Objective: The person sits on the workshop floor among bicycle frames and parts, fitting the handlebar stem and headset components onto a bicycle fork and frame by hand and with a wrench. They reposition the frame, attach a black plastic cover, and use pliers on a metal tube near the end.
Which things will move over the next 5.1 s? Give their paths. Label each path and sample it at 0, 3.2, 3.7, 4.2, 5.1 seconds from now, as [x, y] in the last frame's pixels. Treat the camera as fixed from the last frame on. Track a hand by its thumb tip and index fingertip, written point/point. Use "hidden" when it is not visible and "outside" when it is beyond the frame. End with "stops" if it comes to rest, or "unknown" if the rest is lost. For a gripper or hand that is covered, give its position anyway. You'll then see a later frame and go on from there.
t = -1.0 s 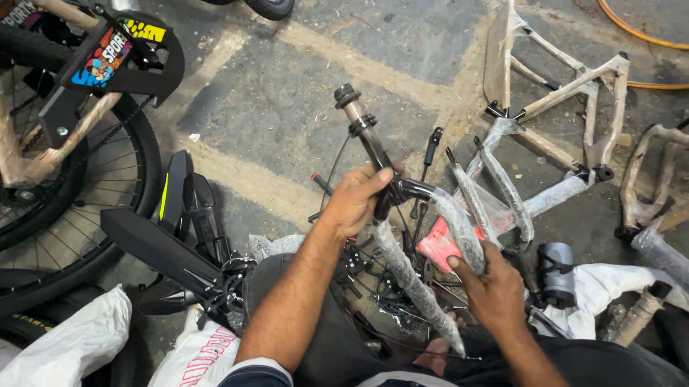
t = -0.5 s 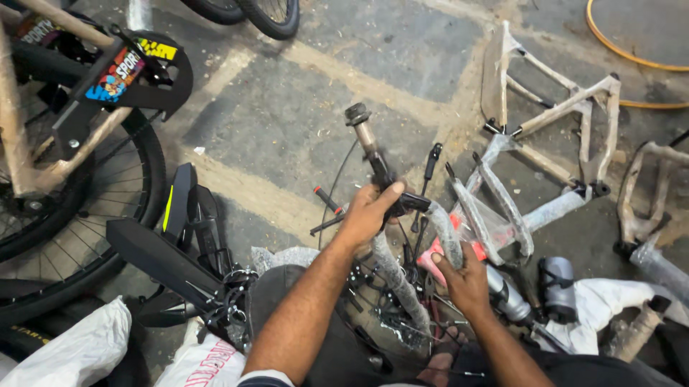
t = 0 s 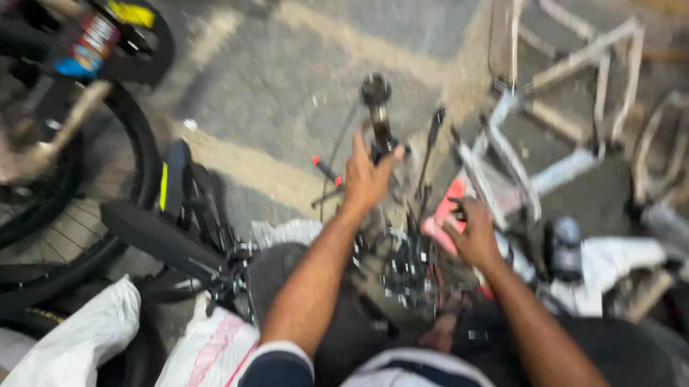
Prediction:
bicycle fork with plastic-wrapped legs: [388, 154] [359, 123] [404, 146] hidden hidden
left hand: [399, 152]/[370, 127] [354, 120]/[352, 103] [395, 133]/[387, 132] unknown
right hand: [439, 223]/[451, 200] outside unknown

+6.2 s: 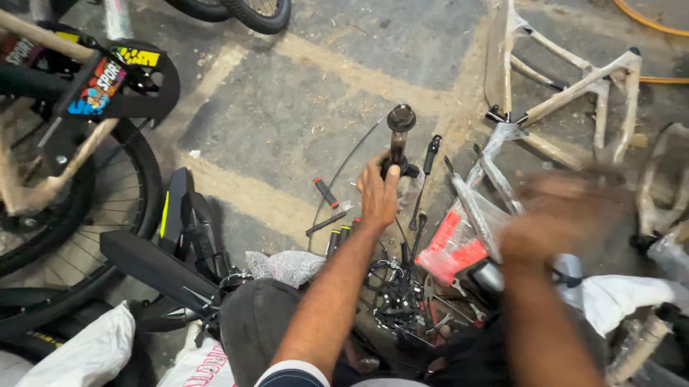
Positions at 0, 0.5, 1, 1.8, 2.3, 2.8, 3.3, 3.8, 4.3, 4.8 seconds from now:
bicycle fork with plastic-wrapped legs: [401, 169] [406, 168] [410, 171] [412, 166] [414, 160] [417, 159] [393, 195] [365, 191] [311, 198] [309, 195]
large open-end wrench: [587, 183] [424, 180] [452, 185] [621, 206] [537, 174] [483, 223] [453, 217] [475, 212] [455, 221] [455, 232]
dark headset nut and rings: [402, 117] [410, 114] [418, 119] [425, 113] [431, 111] [443, 125] [393, 149] [333, 133] [221, 126] [212, 140]
left hand: [396, 165]/[385, 149] [399, 164]/[390, 149] [408, 167]/[397, 150] [420, 180]/[381, 140] [435, 176]/[391, 141] [427, 166]/[425, 144] [391, 182]/[376, 163] [359, 164]/[361, 159] [264, 174]/[296, 169] [253, 173]/[288, 163]
right hand: [516, 196]/[515, 180] [435, 189]/[440, 188] [439, 192]/[451, 194] [536, 196]/[528, 193] [513, 188]/[508, 193] [487, 225]/[485, 229] [422, 205]/[429, 203] [474, 218]/[475, 217] [451, 225]/[453, 225] [434, 251]/[457, 252]

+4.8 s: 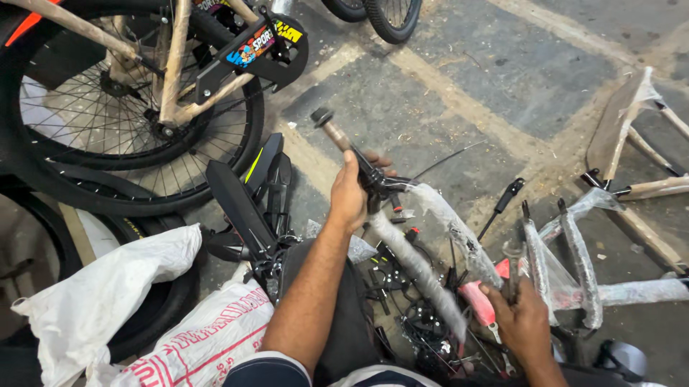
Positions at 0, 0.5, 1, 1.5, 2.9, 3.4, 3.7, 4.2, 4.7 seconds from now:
bicycle fork with plastic-wrapped legs: [384, 191] [390, 189] [419, 236] [431, 249] [363, 253] [362, 263] [362, 263] [362, 263] [366, 269]
large open-end wrench: [514, 277] [514, 288] [548, 261] [478, 288] hidden hidden hidden hidden hidden
dark headset nut and rings: [322, 116] [319, 122] [407, 159] [444, 183] [471, 305] [464, 328] [463, 328] [462, 337] [455, 346]
left hand: [345, 154]/[375, 157] [355, 163]/[384, 162] [416, 215]/[409, 194] [437, 231]/[432, 211] [415, 297]/[400, 271] [407, 310]/[395, 281] [406, 313]/[393, 284] [407, 314]/[395, 286] [401, 322]/[392, 293]
right hand: [485, 288]/[509, 298] [484, 290]/[509, 300] [533, 288]/[535, 277] [472, 276]/[481, 277] [471, 313]/[477, 300] [461, 331]/[456, 332] [465, 346]/[475, 320] [467, 343]/[459, 339] [451, 365]/[465, 353]

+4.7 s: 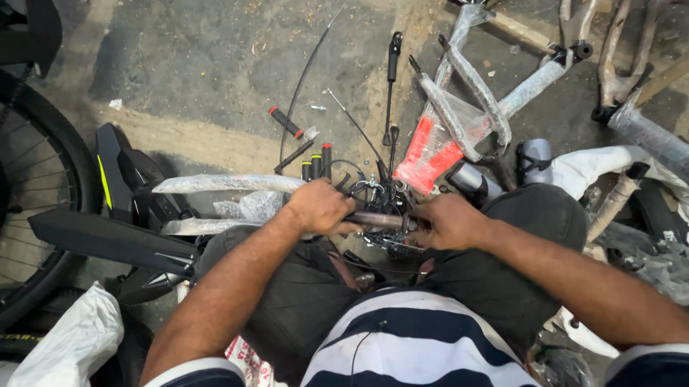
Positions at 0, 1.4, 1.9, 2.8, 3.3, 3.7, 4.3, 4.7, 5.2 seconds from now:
right hand: [414, 241]/[420, 223] [417, 240]/[422, 219] [415, 229]/[414, 242] [411, 243]/[421, 218] [414, 228]/[418, 212] [420, 236]/[409, 226] [408, 211]/[409, 221] [408, 229]/[411, 193] [409, 219]/[410, 207]

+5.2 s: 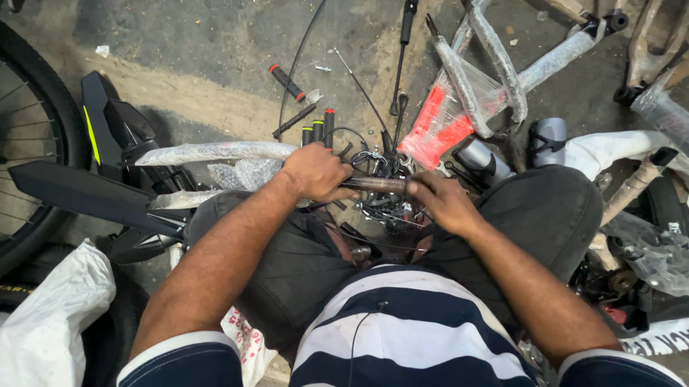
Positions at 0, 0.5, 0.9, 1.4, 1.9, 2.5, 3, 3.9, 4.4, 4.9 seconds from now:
bicycle fork with plastic-wrapped legs: [293, 176] [291, 176] [292, 175] [292, 175] [292, 175] [303, 169] [313, 164] [298, 162] [228, 93] [323, 38]
dark headset nut and rings: [411, 187] [414, 185] [415, 187] [418, 185] [419, 186] [435, 193] [462, 182] [523, 157] [514, 292] hidden
left hand: [354, 199]/[333, 180] [353, 199]/[332, 180] [354, 199]/[332, 181] [354, 199]/[331, 180] [354, 199]/[332, 181] [366, 185]/[342, 163] [375, 179]/[364, 123] [351, 177]/[342, 153] [267, 84]/[253, 73] [292, 19]/[281, 17]
right hand: [411, 194]/[413, 182] [412, 200]/[425, 162] [411, 193]/[414, 171] [416, 189]/[417, 175] [411, 203]/[418, 168] [424, 185]/[428, 184] [348, 183]/[353, 147] [499, 175]/[523, 137] [495, 279]/[515, 268] [458, 272]/[474, 270]

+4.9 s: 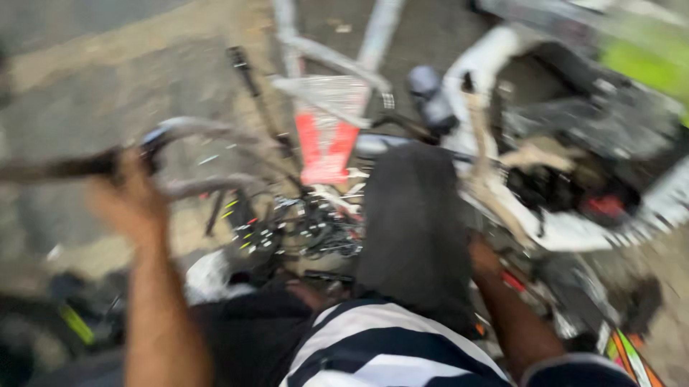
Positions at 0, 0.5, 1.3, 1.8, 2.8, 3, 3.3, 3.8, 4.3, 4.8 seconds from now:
bicycle fork with plastic-wrapped legs: [151, 159] [175, 142] [196, 216] [221, 220] [219, 227] stops
black and silver brake caliper: [284, 210] [284, 210] [284, 210] [284, 210] [307, 218] [310, 219] [294, 220] [294, 265] [291, 263] [306, 254]
left hand: [130, 156]/[123, 158] [198, 128]/[185, 139] [174, 226]/[189, 214] [245, 202]/[242, 209] [328, 212]/[322, 210] [316, 217]/[313, 208] [303, 235]/[283, 203] [278, 264]/[291, 248] [297, 266]/[294, 252] [328, 253]/[318, 234]
right hand: [445, 240]/[463, 227] [458, 228]/[466, 217] [557, 141]/[548, 124] [383, 161]/[385, 150] [369, 160]/[371, 148] [366, 159]/[368, 148] [353, 192]/[353, 187] [302, 267]/[307, 253] [310, 254]/[310, 252] [346, 231]/[347, 232]

